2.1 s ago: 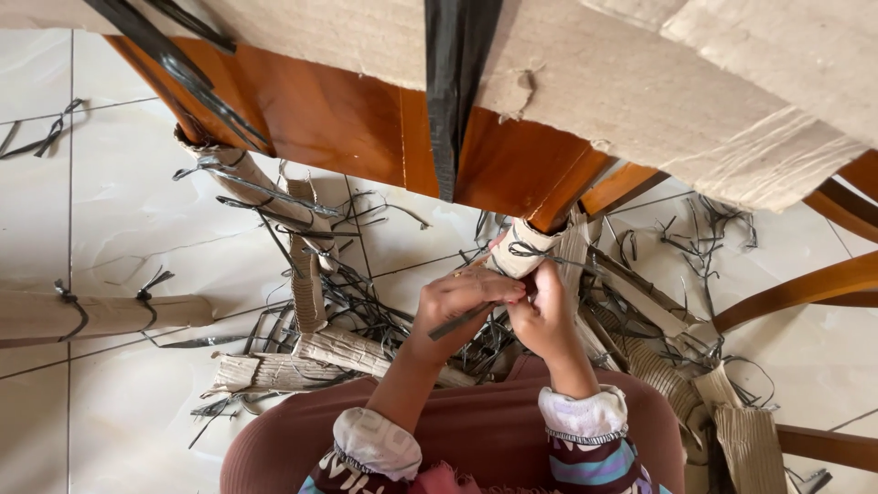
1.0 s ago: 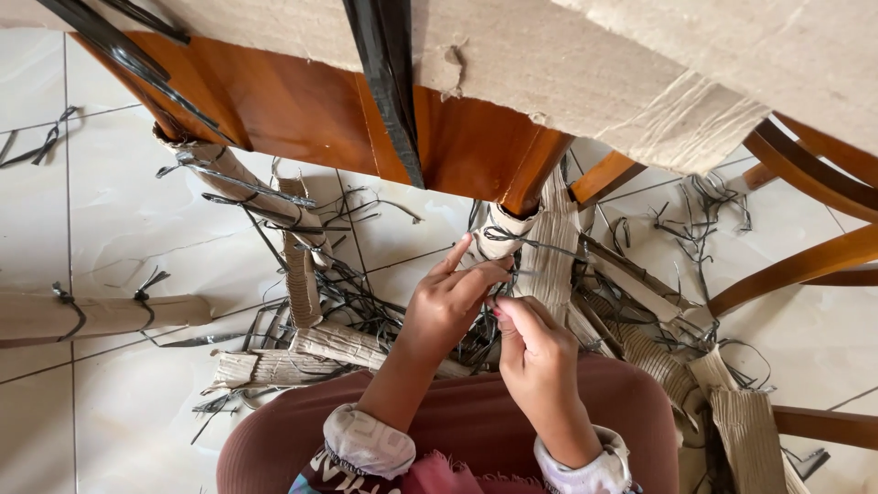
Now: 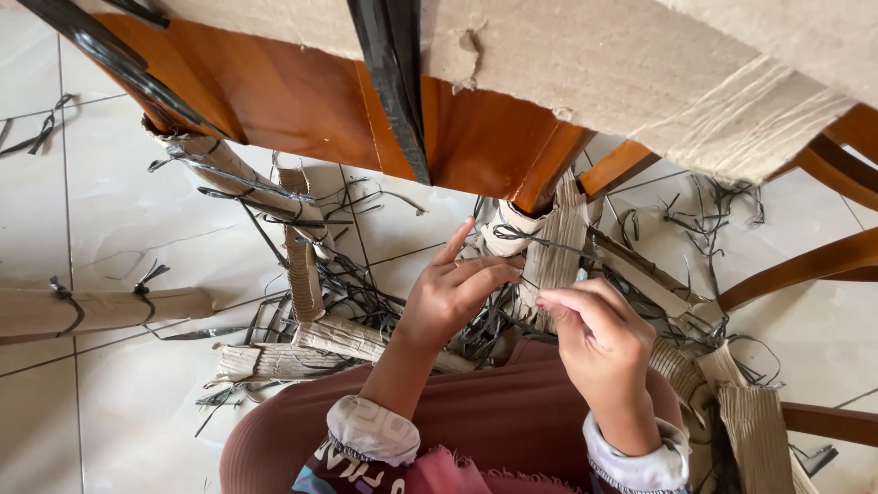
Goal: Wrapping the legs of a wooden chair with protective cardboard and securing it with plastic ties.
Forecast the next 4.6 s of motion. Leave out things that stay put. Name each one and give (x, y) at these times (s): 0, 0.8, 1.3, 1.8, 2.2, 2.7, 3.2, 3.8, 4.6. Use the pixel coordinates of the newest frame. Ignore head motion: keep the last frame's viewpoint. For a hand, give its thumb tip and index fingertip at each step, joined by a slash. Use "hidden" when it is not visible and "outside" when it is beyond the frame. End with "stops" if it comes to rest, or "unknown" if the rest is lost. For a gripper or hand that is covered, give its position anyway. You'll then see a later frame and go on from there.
black plastic tie: (528, 283) (497, 270) (503, 273) (488, 266) (499, 268) (506, 258) (504, 258) (501, 258) (502, 265)
left hand: (511, 270)/(520, 275) (494, 274)/(497, 289) (484, 278)/(487, 296) (483, 269)/(472, 279) (487, 265)/(472, 276) (471, 240)/(458, 258) (434, 215)/(446, 223) (431, 219)/(430, 227) (493, 256)/(489, 247)
right hand: (544, 293)/(538, 295) (503, 276)/(494, 274) (507, 279)/(506, 276) (529, 261)/(505, 275) (539, 282)/(525, 279) (543, 275)/(519, 282) (525, 260)/(512, 271) (522, 246)/(516, 259) (520, 254)/(508, 266)

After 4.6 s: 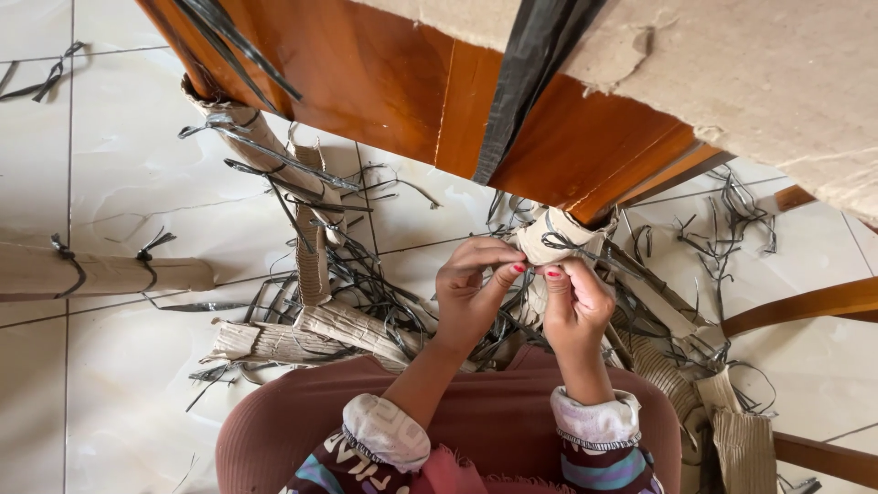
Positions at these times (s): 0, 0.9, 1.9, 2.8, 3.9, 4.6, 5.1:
black plastic tie: hidden hidden hidden hidden hidden (494, 312) (534, 326)
left hand: (523, 261)/(521, 251) (524, 281)/(532, 270) (532, 302)/(537, 295) (520, 268)/(518, 272) (458, 293)/(483, 311) (461, 301)/(468, 300) (531, 331)/(532, 334)
right hand: (551, 261)/(535, 272) (514, 312)/(498, 310) (564, 286)/(549, 282) (530, 292)/(530, 286) (525, 323)/(521, 319) (530, 317)/(530, 317) (578, 289)/(570, 289)

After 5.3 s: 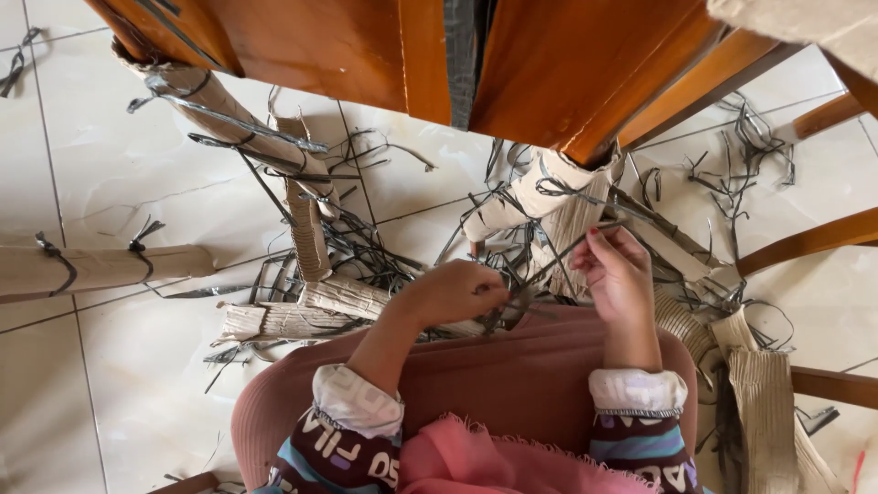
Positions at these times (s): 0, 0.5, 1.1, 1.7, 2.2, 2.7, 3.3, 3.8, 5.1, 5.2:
black plastic tie: (532, 279) (496, 269) (477, 296) (468, 296) (507, 338) (470, 291) (410, 322) (293, 347) (442, 285) (455, 281)
left hand: (511, 293)/(495, 308) (449, 269)/(448, 272) (435, 280)/(419, 296) (450, 320)/(438, 329) (467, 339)/(466, 354) (419, 310)/(396, 321) (295, 362)/(291, 366) (270, 373)/(283, 365) (405, 271)/(429, 276) (426, 255)/(435, 237)
right hand: (591, 231)/(587, 236) (573, 232)/(573, 239) (513, 295)/(514, 286) (481, 279)/(482, 280) (507, 230)/(505, 247) (525, 240)/(515, 246) (490, 279)/(489, 274) (317, 318)/(333, 333) (476, 303)/(473, 293) (500, 304)/(493, 294)

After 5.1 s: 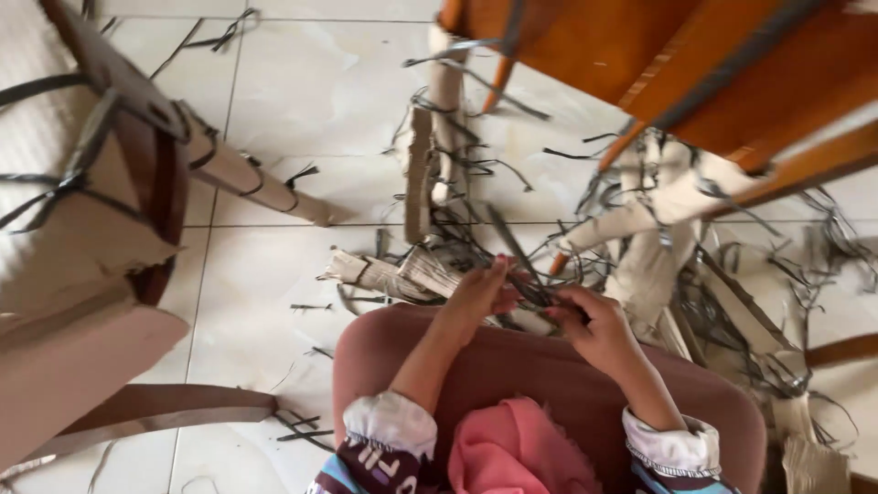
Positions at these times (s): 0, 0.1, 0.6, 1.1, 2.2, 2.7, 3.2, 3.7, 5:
black plastic tie: (528, 281) (541, 280) (585, 262) (607, 243) (601, 249) (607, 261) (613, 255) (619, 241) (597, 245)
left hand: (505, 257)/(516, 273) (530, 246)/(534, 238) (601, 245)/(602, 247) (591, 242)/(579, 228) (606, 240)/(611, 231) (607, 256)/(623, 252) (610, 250)/(628, 235) (598, 262)/(618, 253) (594, 231)/(600, 213)
right hand: (553, 306)/(553, 297) (573, 314)/(568, 304) (578, 274)/(570, 274) (648, 254)/(651, 257) (609, 254)/(616, 233) (603, 247)/(617, 238) (601, 265)/(597, 264) (622, 269)/(608, 242) (607, 255)/(588, 260)

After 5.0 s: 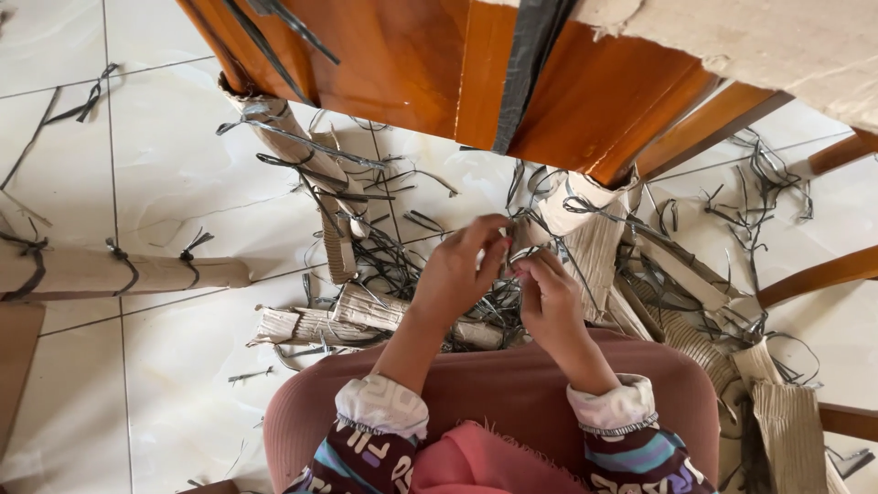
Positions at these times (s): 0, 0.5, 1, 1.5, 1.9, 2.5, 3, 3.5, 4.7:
left hand: (505, 244)/(507, 225) (508, 259)/(509, 265) (453, 231)/(465, 239) (448, 188)/(461, 203) (505, 238)/(499, 248) (514, 245)/(516, 238) (519, 255)/(519, 242) (510, 251)/(514, 248) (518, 255)/(518, 241)
right hand: (527, 264)/(509, 273) (518, 275)/(508, 276) (526, 279)/(522, 281) (552, 255)/(552, 262) (545, 253)/(549, 262) (534, 286)/(538, 303) (504, 296)/(502, 307) (540, 278)/(535, 271) (526, 255)/(520, 245)

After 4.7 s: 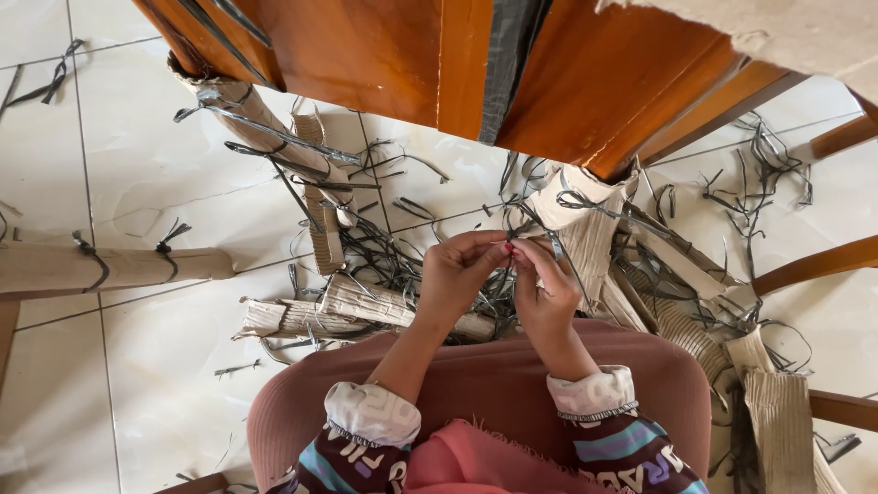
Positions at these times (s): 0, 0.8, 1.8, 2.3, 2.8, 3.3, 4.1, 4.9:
black plastic tie: hidden hidden hidden (443, 280) (472, 274) (497, 215) (494, 242) (496, 274)
left hand: (510, 247)/(510, 232) (516, 255)/(514, 261) (435, 226)/(433, 219) (398, 239)/(392, 245) (433, 266)/(436, 265) (472, 231)/(469, 210) (481, 253)/(486, 248) (502, 287)/(503, 298)
right hand: (519, 247)/(512, 237) (512, 265)/(519, 257) (539, 268)/(532, 273) (452, 302)/(450, 280) (502, 296)/(506, 286) (543, 217)/(536, 230) (519, 240)/(518, 245) (493, 261)/(502, 272)

